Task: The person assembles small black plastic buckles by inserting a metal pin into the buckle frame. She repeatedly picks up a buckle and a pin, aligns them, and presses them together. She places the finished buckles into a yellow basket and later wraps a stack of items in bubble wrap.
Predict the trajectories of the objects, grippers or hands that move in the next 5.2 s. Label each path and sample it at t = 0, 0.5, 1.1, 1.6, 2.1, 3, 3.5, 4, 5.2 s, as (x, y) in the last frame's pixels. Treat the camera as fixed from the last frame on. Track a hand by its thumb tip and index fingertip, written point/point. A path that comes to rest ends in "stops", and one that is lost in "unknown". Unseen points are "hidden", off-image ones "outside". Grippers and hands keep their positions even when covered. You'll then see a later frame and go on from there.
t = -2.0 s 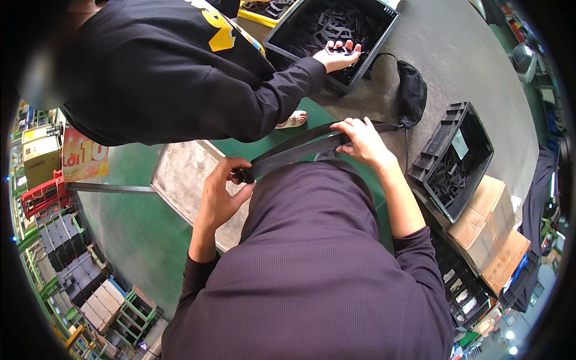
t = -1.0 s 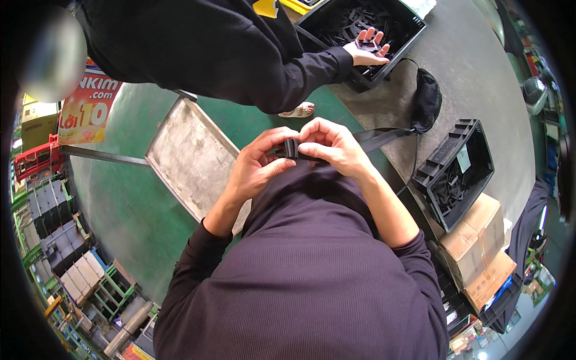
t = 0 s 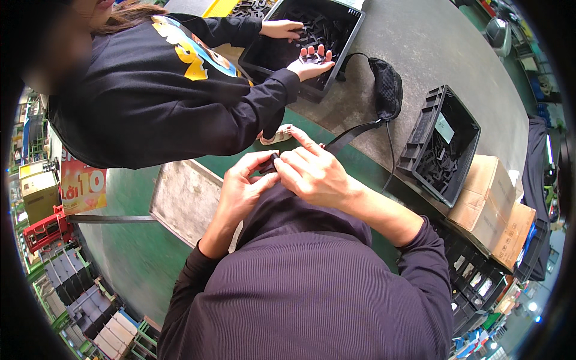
black waist pouch with buckle strap: (387, 89) (389, 91) (390, 87) (394, 86) (396, 86) (389, 88) (399, 91) (406, 90) (416, 86)
left hand: (276, 175)/(274, 154) (274, 159)/(278, 146) (271, 170)/(272, 160) (279, 170)/(282, 162) (280, 173)/(284, 165) (229, 202)/(236, 193) (234, 184)/(237, 174) (273, 155)/(280, 148) (360, 118)/(362, 108)
right hand: (285, 175)/(282, 162) (288, 173)/(289, 155) (293, 173)/(293, 158) (301, 171)/(306, 160) (312, 167)/(313, 163) (323, 162)/(312, 130) (260, 189)/(262, 171) (297, 161)/(298, 157) (374, 118)/(361, 115)

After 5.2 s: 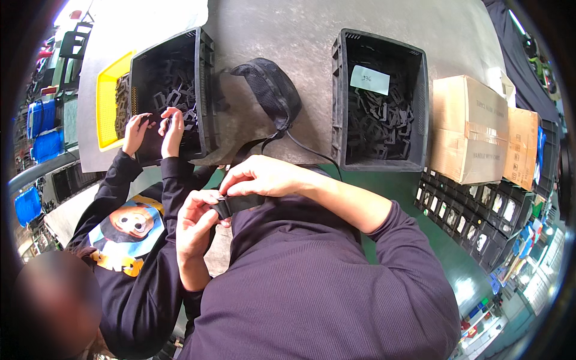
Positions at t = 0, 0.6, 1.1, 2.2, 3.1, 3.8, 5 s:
black waist pouch with buckle strap: (274, 92) (271, 89) (254, 93) (203, 170) (188, 168) (199, 150) (186, 166)
left hand: (213, 214)/(212, 201) (222, 209)/(223, 195) (171, 238)/(175, 226) (167, 243)/(162, 232) (167, 230)/(166, 216) (151, 268)/(146, 262) (199, 256)/(191, 247)
right hand: (231, 195)/(223, 193) (235, 190)/(237, 187) (251, 173)/(239, 151) (185, 230)/(170, 222) (177, 220)/(178, 217) (230, 174)/(210, 160) (209, 258)/(204, 244)

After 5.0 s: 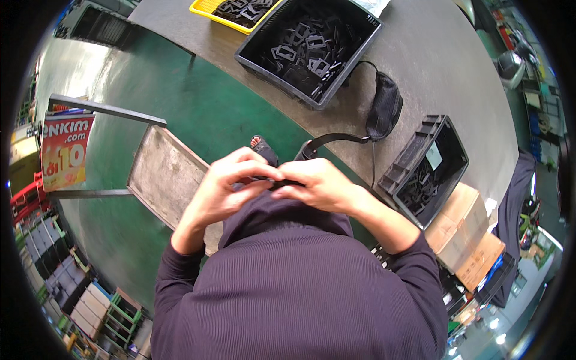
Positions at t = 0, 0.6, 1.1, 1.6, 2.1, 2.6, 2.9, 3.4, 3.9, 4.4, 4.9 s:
black waist pouch with buckle strap: (384, 106) (386, 108) (384, 107) (385, 110) (382, 130) (391, 128) (383, 162) (343, 194) (301, 203) (287, 205) (278, 201)
left hand: (266, 190)/(276, 174) (230, 211)/(234, 213) (240, 210)/(244, 211) (244, 217)/(248, 217) (254, 243)/(257, 242) (243, 258)/(246, 254) (190, 265)/(195, 257) (220, 165)/(225, 143) (219, 185)/(212, 151) (211, 187)/(194, 138) (204, 187)/(181, 139)
right hand: (276, 200)/(275, 181) (316, 228)/(314, 226) (332, 231)/(330, 223) (368, 218)/(366, 215) (372, 79)/(378, 77) (403, 76)/(403, 85) (410, 117)/(406, 127) (282, 125)/(277, 134) (225, 156)/(233, 173) (209, 165)/(218, 177) (197, 173)/(210, 184)

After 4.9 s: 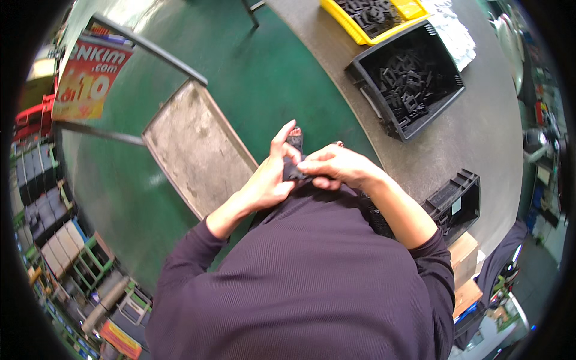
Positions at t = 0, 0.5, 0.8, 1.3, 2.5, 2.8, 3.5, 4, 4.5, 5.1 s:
black waist pouch with buckle strap: (376, 216) (378, 171) (383, 172) (335, 159) (318, 165) (324, 166) (346, 146) (358, 135) (360, 138) (372, 119)
left hand: (292, 179)/(291, 122) (277, 161)/(297, 142) (319, 109)/(328, 109) (351, 29)/(357, 35) (319, 46)/(324, 49) (317, 42)/(325, 44) (330, 32)/(330, 36) (332, 22)/(346, 24) (336, 22)/(345, 29) (338, 12)/(346, 21)
right hand: (301, 166)/(311, 181) (402, 157)/(380, 155) (400, 170)/(385, 165) (394, 157)/(394, 156) (341, 71)/(343, 72) (337, 67)/(347, 66) (352, 53)/(357, 50) (343, 33)/(348, 36) (341, 40)/(345, 41) (379, 29)/(379, 33)

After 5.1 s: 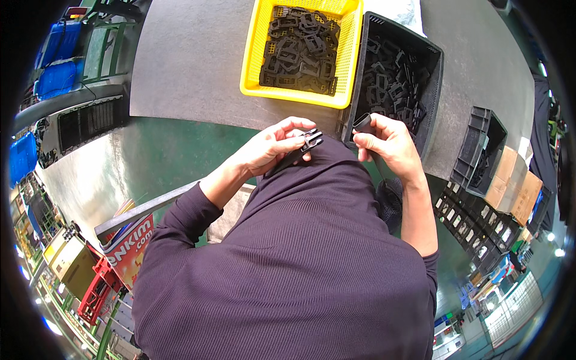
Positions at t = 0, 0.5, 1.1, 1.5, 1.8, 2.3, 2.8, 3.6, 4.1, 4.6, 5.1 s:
black waist pouch with buckle strap: (390, 202) (382, 206) (379, 208) (378, 209) (378, 210) (378, 209) hidden hidden (372, 233) (378, 210) (375, 212)
left hand: (304, 139)/(313, 127) (307, 137)/(316, 126) (303, 138)/(314, 129) (304, 141)/(313, 133) (302, 141)/(309, 138) (302, 137)/(309, 130) (305, 152)/(306, 149) (323, 145)/(328, 148) (319, 160)/(324, 148) (326, 161)/(326, 153) (305, 150)/(304, 148)
right hand: (356, 137)/(356, 135) (334, 145)/(333, 144) (332, 132)/(330, 141) (338, 127)/(333, 145) (334, 131)/(326, 147) (323, 131)/(317, 136) (310, 146)/(318, 149) (327, 163)/(322, 151) (305, 151)/(303, 142) (400, 178)/(381, 182) (375, 156)/(373, 153)

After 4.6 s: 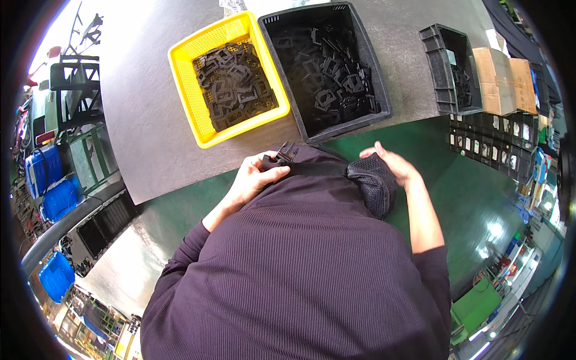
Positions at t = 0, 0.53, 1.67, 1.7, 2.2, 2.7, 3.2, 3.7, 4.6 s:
black waist pouch with buckle strap: (375, 184) (366, 188) (356, 191) (356, 190) (362, 192) (362, 190) (363, 196) (362, 195) (359, 185)
left hand: (287, 169)/(287, 161) (265, 170)/(265, 168) (262, 175)/(264, 168) (263, 174)/(264, 168) (273, 160)/(277, 153) (274, 162)/(281, 159) (276, 171)/(280, 164) (273, 178)/(270, 167) (269, 168)/(272, 161)
right hand: (376, 144)/(363, 156) (331, 140)/(332, 137) (276, 148)/(277, 145) (276, 150)/(276, 147) (279, 179)/(270, 173) (277, 161)/(276, 155) (269, 151)/(273, 145) (288, 169)/(281, 162) (286, 153)/(282, 152)

